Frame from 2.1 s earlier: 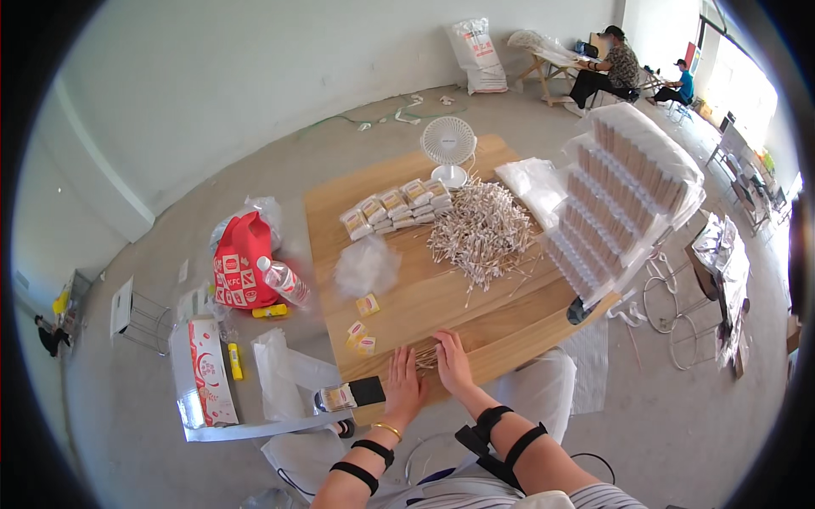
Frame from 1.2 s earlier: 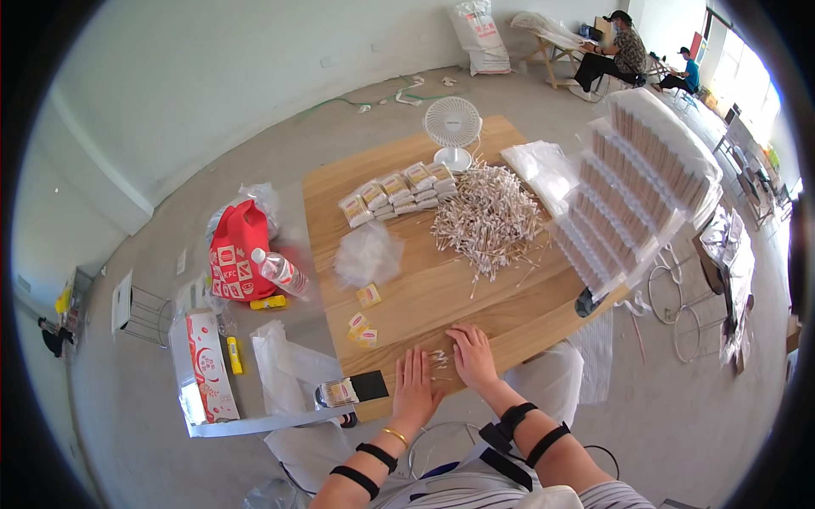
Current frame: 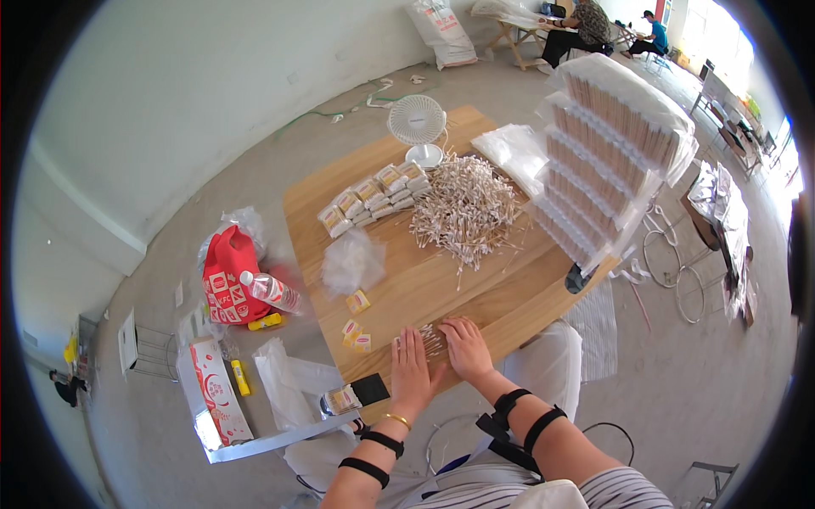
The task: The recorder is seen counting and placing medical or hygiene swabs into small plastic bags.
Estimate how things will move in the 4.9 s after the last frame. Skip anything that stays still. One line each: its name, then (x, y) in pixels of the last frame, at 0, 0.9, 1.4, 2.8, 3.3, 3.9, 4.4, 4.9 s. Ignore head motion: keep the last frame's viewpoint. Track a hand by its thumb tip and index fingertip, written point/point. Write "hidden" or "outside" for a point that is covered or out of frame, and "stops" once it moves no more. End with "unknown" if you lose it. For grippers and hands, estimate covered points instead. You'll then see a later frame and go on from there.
small bunch of cotton swabs: (432, 340) (428, 345) (429, 338) (425, 341) (427, 341) (426, 346) (431, 351) (419, 353)
left hand: (444, 364)/(414, 331) (436, 370)/(408, 333) (442, 363)/(412, 330) (426, 360)/(412, 337) (436, 363)/(409, 335) (434, 364)/(411, 335) stops
right hand: (447, 341)/(442, 325) (447, 343)/(441, 326) (445, 344)/(441, 326) (447, 345)/(441, 327) (446, 344)/(440, 328) (432, 332)/(428, 321) (456, 320)/(454, 307) (427, 336)/(419, 324)

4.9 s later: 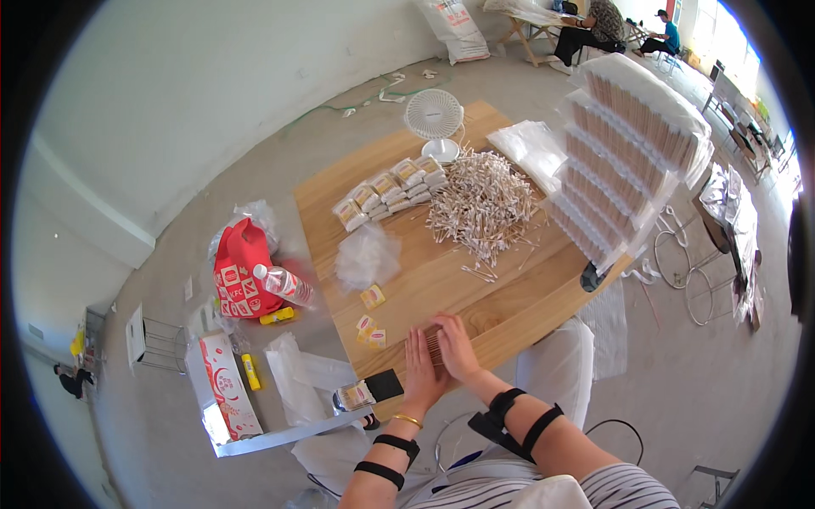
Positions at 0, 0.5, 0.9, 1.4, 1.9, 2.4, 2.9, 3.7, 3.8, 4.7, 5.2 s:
small clear bag with yellow label: (353, 396) (353, 396) (353, 396) (353, 396) (353, 396) (353, 396) (353, 396) (369, 388) (365, 392) (363, 390) (355, 394)
small bunch of cotton swabs: (434, 349) (441, 343) (441, 348) (444, 348) (442, 350) (442, 349) (430, 356) (389, 381) (384, 385) (371, 389) hidden
right hand: (442, 332)/(434, 320) (463, 334)/(456, 322) (462, 335)/(455, 325) (440, 331)/(440, 327) (465, 331)/(463, 311) (451, 362)/(445, 324) (437, 373)/(436, 332) (394, 401)/(391, 362) (393, 402)/(390, 363) (379, 408)/(377, 369) (474, 281)/(481, 273)

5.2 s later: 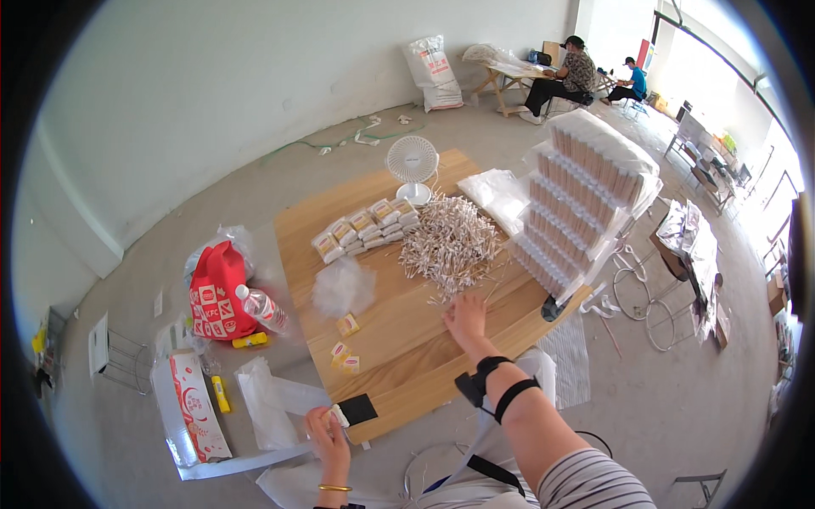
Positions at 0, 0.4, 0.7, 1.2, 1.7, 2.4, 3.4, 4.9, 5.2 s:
left hand: (334, 417)/(326, 412) (401, 400)/(389, 373) (402, 408)/(386, 379) (419, 404)/(393, 375) (423, 411)/(400, 382) (424, 409)/(402, 381) (417, 381)/(392, 354) (424, 405)/(401, 377) (425, 403)/(398, 375)
right hand: (444, 316)/(451, 308) (390, 381)/(390, 374) (415, 356)/(412, 350) (438, 298)/(458, 290) (434, 340)/(441, 338) (407, 366)/(403, 351) (423, 353)/(425, 350) (414, 365)/(407, 356) (399, 370)/(395, 365)

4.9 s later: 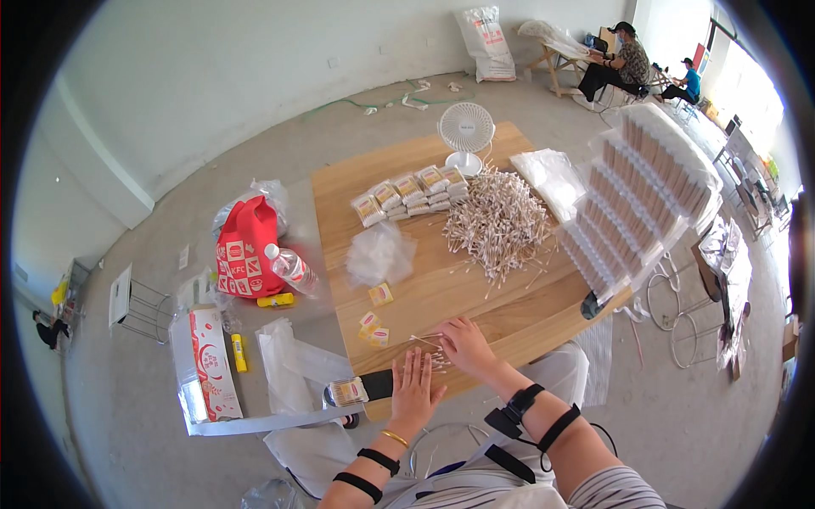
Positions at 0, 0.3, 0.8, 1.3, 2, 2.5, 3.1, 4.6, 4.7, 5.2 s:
small bunch of cotton swabs: (436, 360) (433, 361) (437, 347) (428, 355) (428, 355) (427, 355) (422, 359) (370, 386) (365, 385) hidden
left hand: (445, 387)/(427, 355) (447, 385)/(423, 352) (445, 365)/(420, 333) (434, 377)/(407, 342) (439, 369)/(412, 337) (428, 368)/(411, 340) (434, 373)/(400, 345) (331, 372)/(345, 381) stops
right hand: (442, 344)/(435, 333) (425, 347)/(422, 342) (487, 294)/(494, 292) (433, 331)/(432, 331) (423, 343)/(415, 332) (450, 360)/(448, 337) (426, 376)/(432, 337) (373, 399)/(372, 366) (364, 404)/(368, 367) (363, 411)/(369, 369)

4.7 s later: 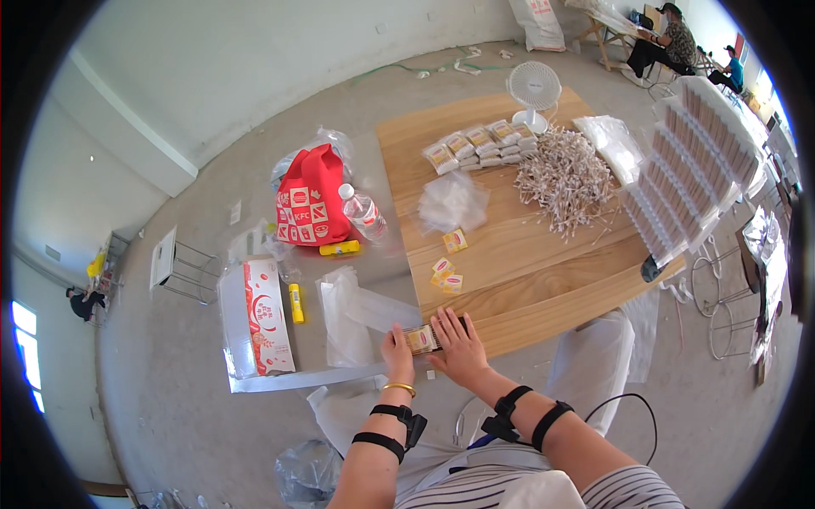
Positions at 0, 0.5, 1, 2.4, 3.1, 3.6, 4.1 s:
small clear bag with yellow label: (419, 340) (420, 338) (420, 339) (380, 341) (383, 375) (409, 398) (474, 405)
left hand: (394, 324)/(405, 336) (397, 322)/(403, 333) (413, 337)/(409, 335) (394, 337)/(388, 333) (376, 374)/(381, 356) (394, 402)/(395, 364) (458, 382)/(453, 367)
right hand: (428, 357)/(435, 317) (425, 365)/(436, 320) (438, 339)/(438, 319) (401, 345)/(398, 345) (415, 371)/(414, 367) (447, 383)/(445, 374) (494, 373)/(489, 359)

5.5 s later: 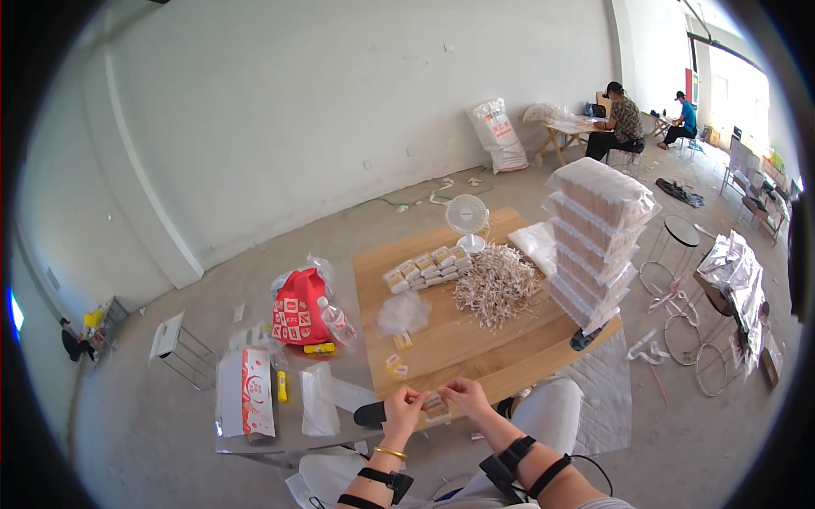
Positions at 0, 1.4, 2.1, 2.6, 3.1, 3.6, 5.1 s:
small clear bag with yellow label: (434, 407) (432, 391) (465, 371) (466, 377) (465, 375) stops
left hand: (422, 394)/(413, 400) (426, 383)/(430, 384) (393, 308)/(371, 270) (393, 303)/(394, 260) (394, 299)/(402, 256) (402, 299)/(407, 255) (442, 286)/(444, 241)
right hand: (434, 391)/(435, 391) (436, 386)/(442, 386) (469, 377)/(469, 377) (473, 380)/(473, 381) (473, 378)/(472, 380) (471, 379)/(471, 381) (466, 378)/(465, 381)

